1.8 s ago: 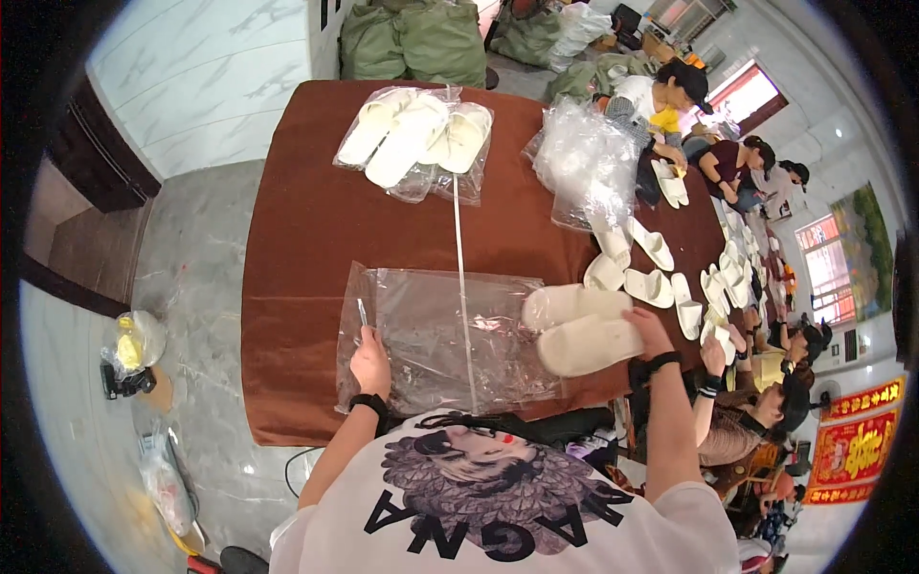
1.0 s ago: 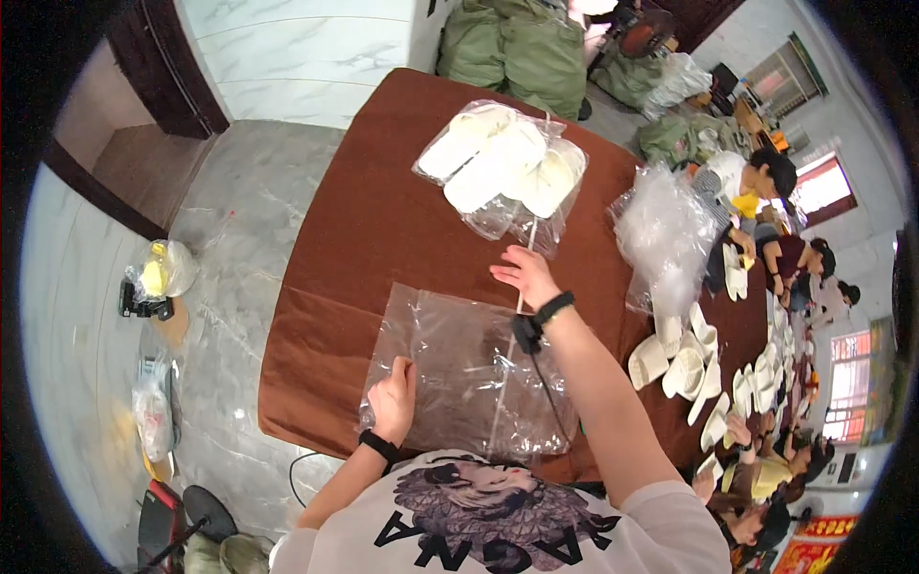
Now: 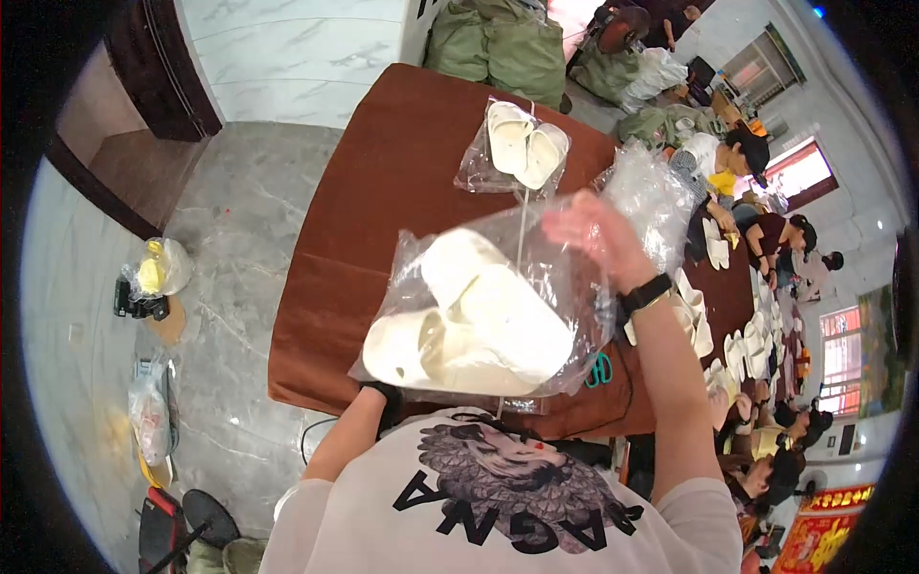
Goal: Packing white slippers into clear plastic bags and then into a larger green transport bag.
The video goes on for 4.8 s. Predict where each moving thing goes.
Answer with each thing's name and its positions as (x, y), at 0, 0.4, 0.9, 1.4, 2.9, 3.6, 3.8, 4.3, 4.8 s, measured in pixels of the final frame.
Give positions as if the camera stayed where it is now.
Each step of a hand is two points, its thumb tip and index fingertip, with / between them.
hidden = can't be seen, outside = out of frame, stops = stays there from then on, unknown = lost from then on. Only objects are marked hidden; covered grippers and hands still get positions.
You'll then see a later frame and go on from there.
white slipper: (500, 298) (493, 321) (486, 316) (483, 315) (485, 302) (438, 295) (438, 295) (445, 296) (473, 300)
white slipper: (442, 353) (455, 358) (447, 354) (441, 355) (453, 345) (466, 352) stops
clear plastic bag: (485, 304) (476, 333) (465, 333) (459, 331) (448, 325) (405, 318) (404, 318) (392, 321) (368, 321)
left hand: (389, 329)/(395, 322) (406, 330)/(412, 327) (387, 324)/(403, 320) (390, 325)/(400, 320) (360, 311)/(369, 310) (301, 297)/(310, 300) (320, 305)/(329, 304) (312, 310)/(322, 307) (278, 299)/(289, 290)
right hand: (582, 202)/(572, 204) (577, 325)/(570, 326) (548, 351)/(547, 350) (517, 371)/(512, 373) (521, 358)/(519, 343) (526, 351)/(532, 332) (529, 337)/(531, 328) (505, 300)/(508, 303) (533, 321)/(542, 316)

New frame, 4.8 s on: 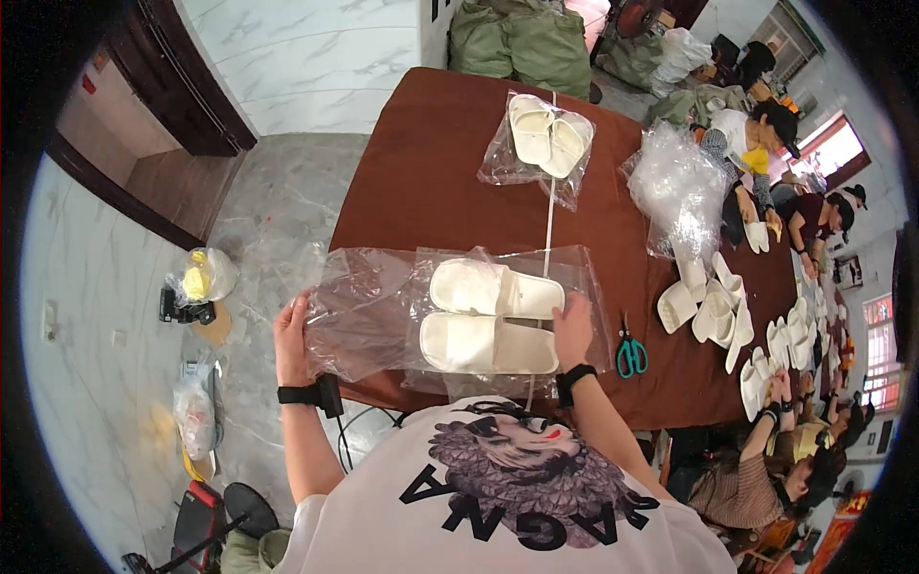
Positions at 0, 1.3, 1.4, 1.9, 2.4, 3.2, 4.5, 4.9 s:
white slipper: (495, 290) (707, 264) (647, 246) (496, 302) (498, 302) (499, 297) (494, 297) (495, 304)
white slipper: (488, 344) (661, 300) (604, 296) (499, 361) stops
clear plastic bag: (385, 313) (507, 327) stops
teal-handled scissors: (629, 350) (629, 350) (629, 350) (629, 350) (617, 354) (596, 371) (548, 360) (618, 357)
left hand: (302, 298)/(314, 289) (420, 324)/(420, 322) (423, 325)/(422, 323) (404, 321)/(401, 311) (498, 329)/(505, 325) (507, 320)/(507, 319) (517, 309)/(515, 307) (328, 219)/(335, 220)
right hand: (560, 309)/(569, 303) (703, 310)/(708, 293) (650, 296)/(654, 289) (598, 318)/(598, 306) (629, 371)/(639, 348) (597, 377)/(596, 359) (541, 367)/(552, 351) (617, 362)/(626, 346)

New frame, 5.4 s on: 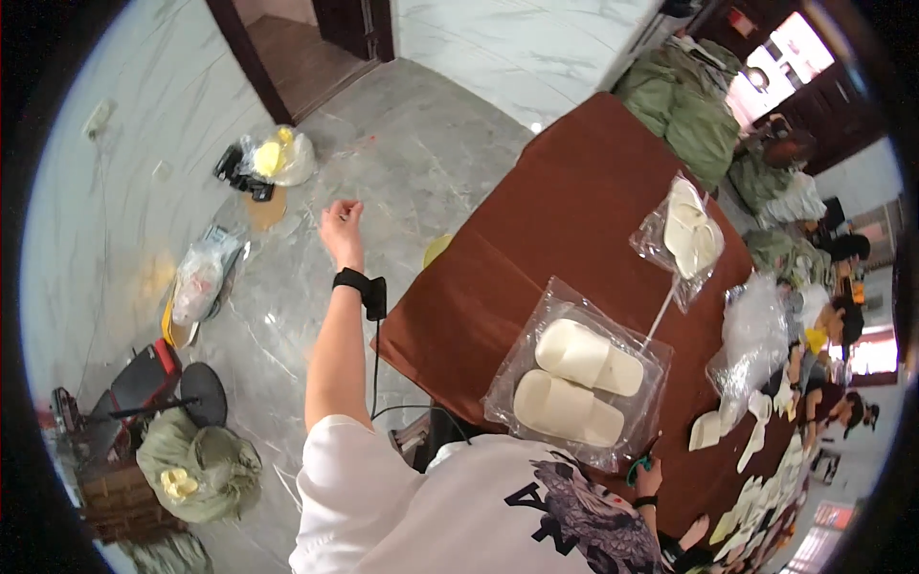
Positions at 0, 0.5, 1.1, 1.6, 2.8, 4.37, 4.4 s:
white slipper: (589, 357) (589, 357) (589, 357) (595, 358) (633, 398) (733, 456) (733, 456)
white slipper: (567, 409) (567, 409) (567, 409) (568, 412) (621, 426) (726, 464) (726, 464)
teal-handled scissors: (642, 464) (646, 472) (658, 446) stops
left hand: (350, 204)/(346, 203) (389, 229)/(390, 228) (413, 214)/(414, 204) (561, 358)/(558, 344) (654, 336)/(649, 333) unknown
right hand: (640, 463)/(653, 455) (646, 471)/(660, 458) (657, 451)/(668, 443) (572, 407)/(575, 416) (601, 464)/(616, 456) (677, 266)/(673, 263) (682, 263)/(678, 259)

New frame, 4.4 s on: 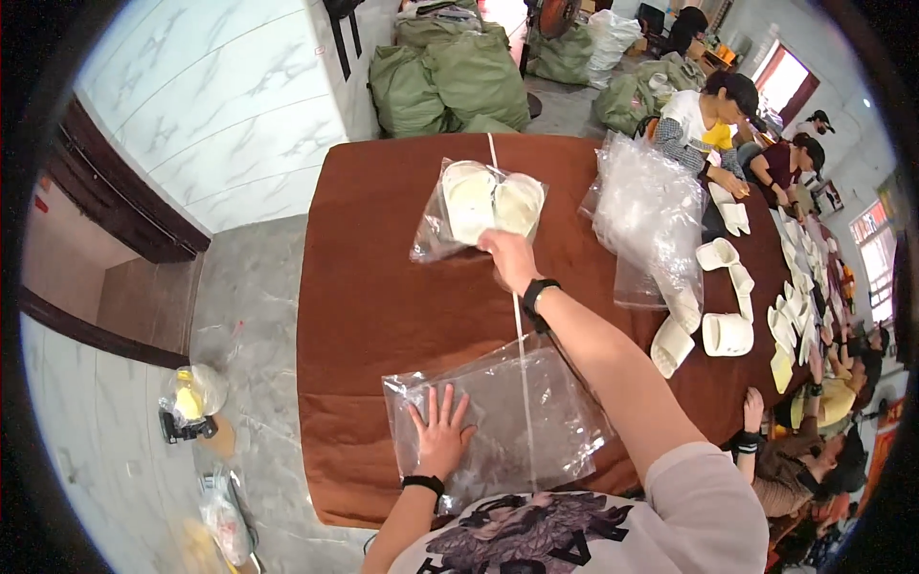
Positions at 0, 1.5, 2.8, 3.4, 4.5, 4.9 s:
white slipper: (517, 204) (517, 399) (511, 392) (513, 395) (524, 410) (554, 401)
white slipper: (468, 201) (507, 457) (510, 450) (511, 450) (513, 463) (530, 447)
clear plastic bag: (478, 211) (510, 431) (516, 423) (518, 424) (527, 439) (545, 427)
right hand: (491, 245)/(486, 245) (568, 437)/(566, 417) (567, 421)/(553, 421) (553, 450)/(541, 419) (536, 449)/(527, 438) (549, 444)/(544, 428)

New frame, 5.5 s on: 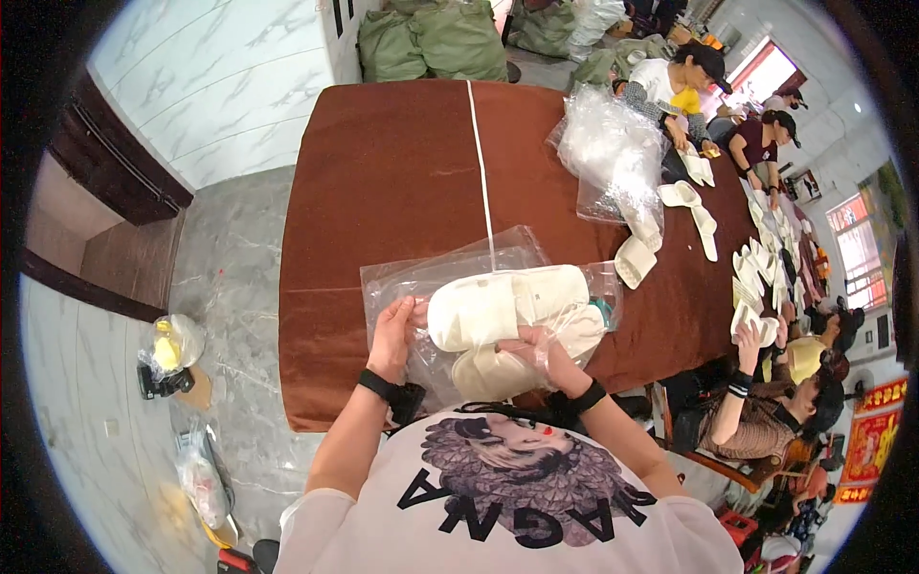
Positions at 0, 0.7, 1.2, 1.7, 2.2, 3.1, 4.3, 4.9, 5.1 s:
white slipper: (507, 306) (477, 311) (493, 315) (576, 284) (650, 276) (466, 293) stops
white slipper: (523, 359) (500, 360) (507, 363) (569, 334) (627, 308) (460, 352) (464, 360) stops
clear plastic bag: (510, 333) (486, 339) (489, 341) (479, 335) (474, 329) (454, 334) stops
teal-handled scissors: (602, 309) (602, 309) (602, 309) hidden hidden (592, 310) (508, 345) (512, 338) (508, 335)
left hand: (411, 299)/(424, 301) (401, 316)/(408, 317) (401, 318)/(412, 319) (402, 318)/(412, 320) (402, 317)/(401, 315) (420, 325)/(416, 313) (473, 341)/(468, 335) stops
right hand: (503, 351)/(496, 341) (546, 309)/(552, 300) (553, 299)/(562, 303) (634, 288)/(638, 297) (692, 310)/(684, 317) (601, 321)/(608, 309) (503, 354)/(508, 340) (507, 345)/(497, 341) (501, 341)/(491, 337)

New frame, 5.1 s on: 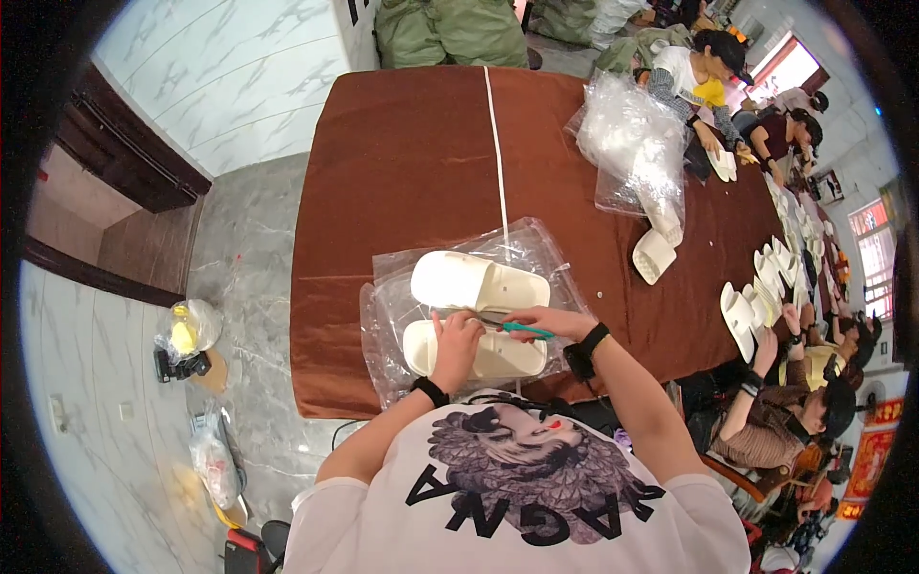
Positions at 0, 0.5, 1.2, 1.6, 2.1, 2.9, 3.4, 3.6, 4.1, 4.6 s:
white slipper: (480, 283) (480, 283) (480, 283) (483, 284) (474, 292) (554, 303) (720, 273) (731, 268) hidden hidden
white slipper: (475, 352) (468, 350) (468, 350) (472, 349) (547, 310) (564, 346) (727, 285) (721, 277) hidden hidden
teal-handled scissors: (518, 329) (592, 298) (603, 312) (610, 319) stops
white slipper: (655, 254) (655, 254) (655, 254) (655, 254) (655, 254) (655, 254) (655, 254) (655, 254) (694, 249) (719, 254)
left hand: (482, 331)/(481, 330) (368, 288)/(390, 285) (256, 315)/(255, 312) (433, 284)/(429, 280) (440, 277)/(440, 272) (515, 246)/(527, 237) (444, 322)/(442, 309) (423, 341)/(419, 328) (378, 365)/(342, 364) (383, 359)/(347, 363)
right hand: (511, 335)/(502, 329) (593, 296)/(595, 275) (577, 293)/(579, 285) (462, 343)/(475, 348) (549, 358)/(561, 341) (563, 383)/(573, 366) (717, 292)/(723, 286) (683, 269)/(689, 257) (734, 264)/(732, 253) (698, 252)/(696, 244)

